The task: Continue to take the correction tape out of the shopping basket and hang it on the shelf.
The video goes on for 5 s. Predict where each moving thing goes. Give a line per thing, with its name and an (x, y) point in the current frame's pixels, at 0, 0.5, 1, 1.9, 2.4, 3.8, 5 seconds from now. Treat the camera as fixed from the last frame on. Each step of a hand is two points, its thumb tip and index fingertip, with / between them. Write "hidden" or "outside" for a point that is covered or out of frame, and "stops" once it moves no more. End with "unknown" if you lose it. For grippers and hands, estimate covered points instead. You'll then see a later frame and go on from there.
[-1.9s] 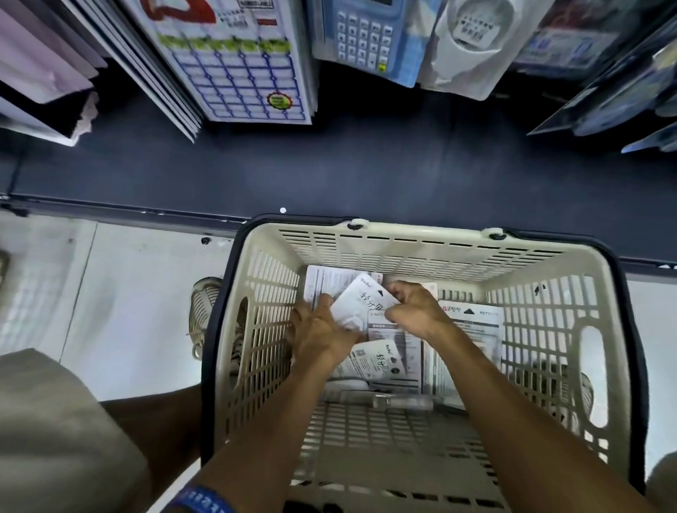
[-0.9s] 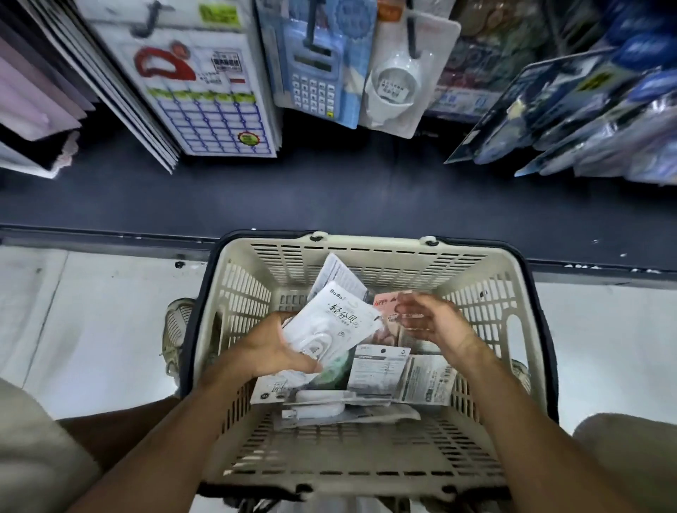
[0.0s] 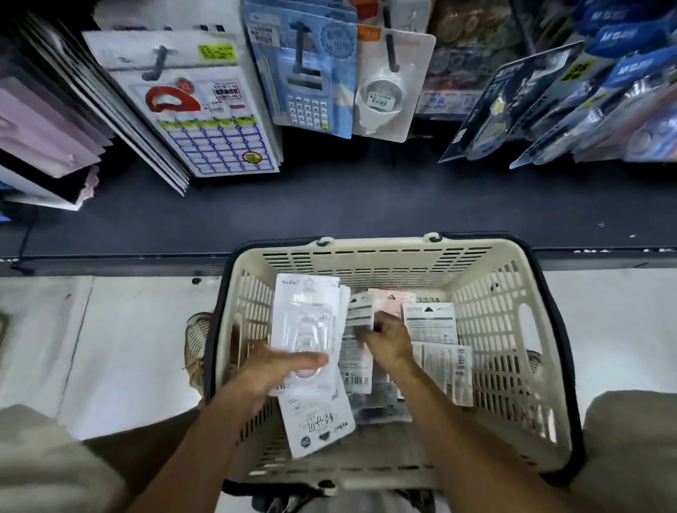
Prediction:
white BoBo correction tape pack: (305, 330) (310, 330) (300, 335) (301, 331) (312, 300) hidden hidden
pink correction tape pack: (391, 303) (389, 308) (380, 311) (375, 318) (399, 255) hidden hidden
left hand: (331, 361)/(316, 349) (332, 356)/(324, 346) (324, 354)/(315, 348) (325, 351)/(318, 344) (344, 356)/(334, 315) unknown
right hand: (350, 337)/(352, 327) (399, 309)/(415, 298) (380, 306)/(402, 293) (381, 321)/(388, 305) (436, 236)/(430, 228) unknown

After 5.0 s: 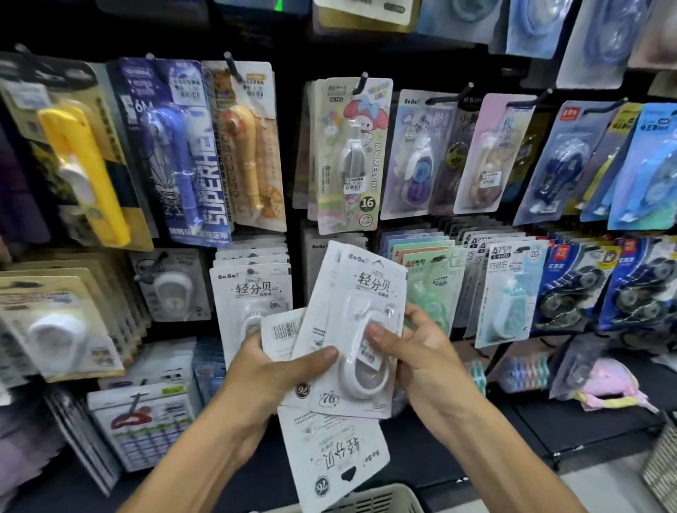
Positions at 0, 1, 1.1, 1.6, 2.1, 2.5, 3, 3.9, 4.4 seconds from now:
white BoBo correction tape pack: (358, 330) (329, 291) (329, 291) hidden hidden hidden hidden hidden hidden
white BoBo correction tape pack: hidden (334, 411) (329, 394) (365, 324) (345, 294) (345, 294) hidden hidden hidden
white BoBo correction tape pack: hidden (257, 365) (262, 372) (202, 351) (306, 364) (253, 311) stops
white BoBo correction tape pack: hidden hidden hidden hidden hidden (368, 320) (344, 287) stops
left hand: (339, 375)/(327, 339) (272, 394)/(294, 343) (275, 395)/(301, 345) (212, 325)/(188, 294) (337, 416)/(358, 401) (269, 369)/(306, 293) (285, 414)/(295, 405) outside outside
right hand: (363, 339)/(377, 303) (325, 330)/(306, 383) (313, 358)/(298, 397) (375, 330)/(378, 319) (360, 322)/(372, 306) (361, 314)/(372, 278) (366, 342)/(362, 320) outside outside

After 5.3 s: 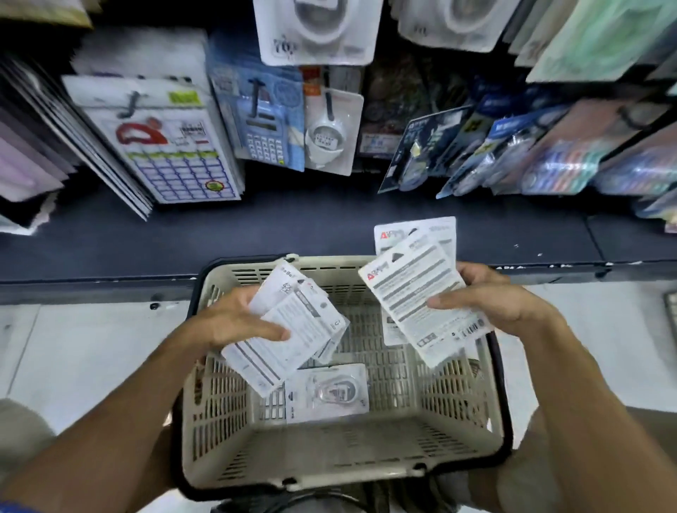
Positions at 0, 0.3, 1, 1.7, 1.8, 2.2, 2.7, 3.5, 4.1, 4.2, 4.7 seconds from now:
light blue correction tape pack: (418, 235) (366, 260) outside outside hidden hidden hidden hidden hidden hidden hidden
purple 30m correction tape pack: (425, 298) (455, 266) (473, 237) hidden hidden hidden outside outside stops
small white M&G correction tape pack: (288, 336) (298, 320) (332, 290) hidden hidden hidden hidden hidden outside outside hidden
white BoBo correction tape pack: (275, 291) (248, 293) hidden hidden hidden hidden hidden hidden hidden hidden hidden
left hand: (284, 342)/(283, 313) (317, 309)/(306, 278) (384, 272)/(379, 208) (506, 119)/(432, 26) (518, 101)/(438, 8) (490, 59)/outside (521, 28)/outside outside outside outside outside
right hand: (431, 309)/(418, 285) (438, 256)/(417, 227) outside outside outside unknown

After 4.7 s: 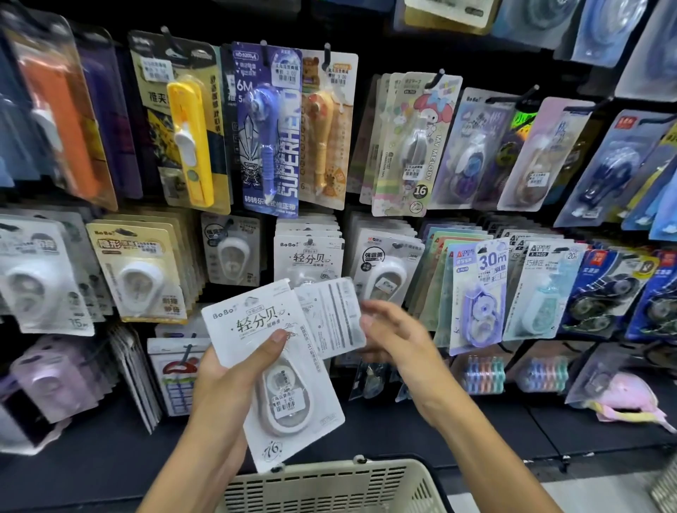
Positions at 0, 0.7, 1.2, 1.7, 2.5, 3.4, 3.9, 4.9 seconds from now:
small white M&G correction tape pack: (330, 317) (338, 323) (310, 336) (388, 299) (413, 297) (391, 287) (396, 277) (396, 277)
white BoBo correction tape pack: (274, 373) (290, 369) (276, 395) (241, 366) (284, 349) (290, 344) (324, 303) hidden
left hand: (284, 344)/(281, 320) (289, 328)/(297, 320) (293, 363)/(288, 335) (240, 324)/(236, 317) (275, 303)/(280, 289) (273, 292)/(287, 283) (282, 261)/(278, 247) outside
right hand: (352, 328)/(351, 310) (345, 329)/(327, 313) (333, 349)/(341, 308) (384, 307)/(402, 275) (416, 295)/(432, 271) (401, 285)/(414, 260) (322, 282)/(324, 246) outside

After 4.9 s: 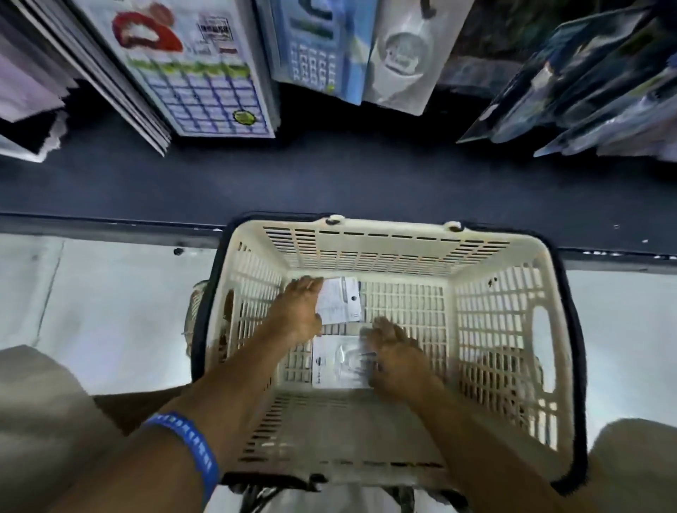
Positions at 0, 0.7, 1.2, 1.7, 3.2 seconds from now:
white BoBo correction tape pack: (347, 362) (447, 318) hidden hidden hidden
small white M&G correction tape pack: (333, 300) (343, 302) (330, 206) hidden hidden
left hand: (316, 314)/(318, 274) (327, 305)/(322, 307) (305, 153)/(233, 136) unknown
right hand: (367, 369)/(364, 326) (461, 329)/(446, 318) unknown

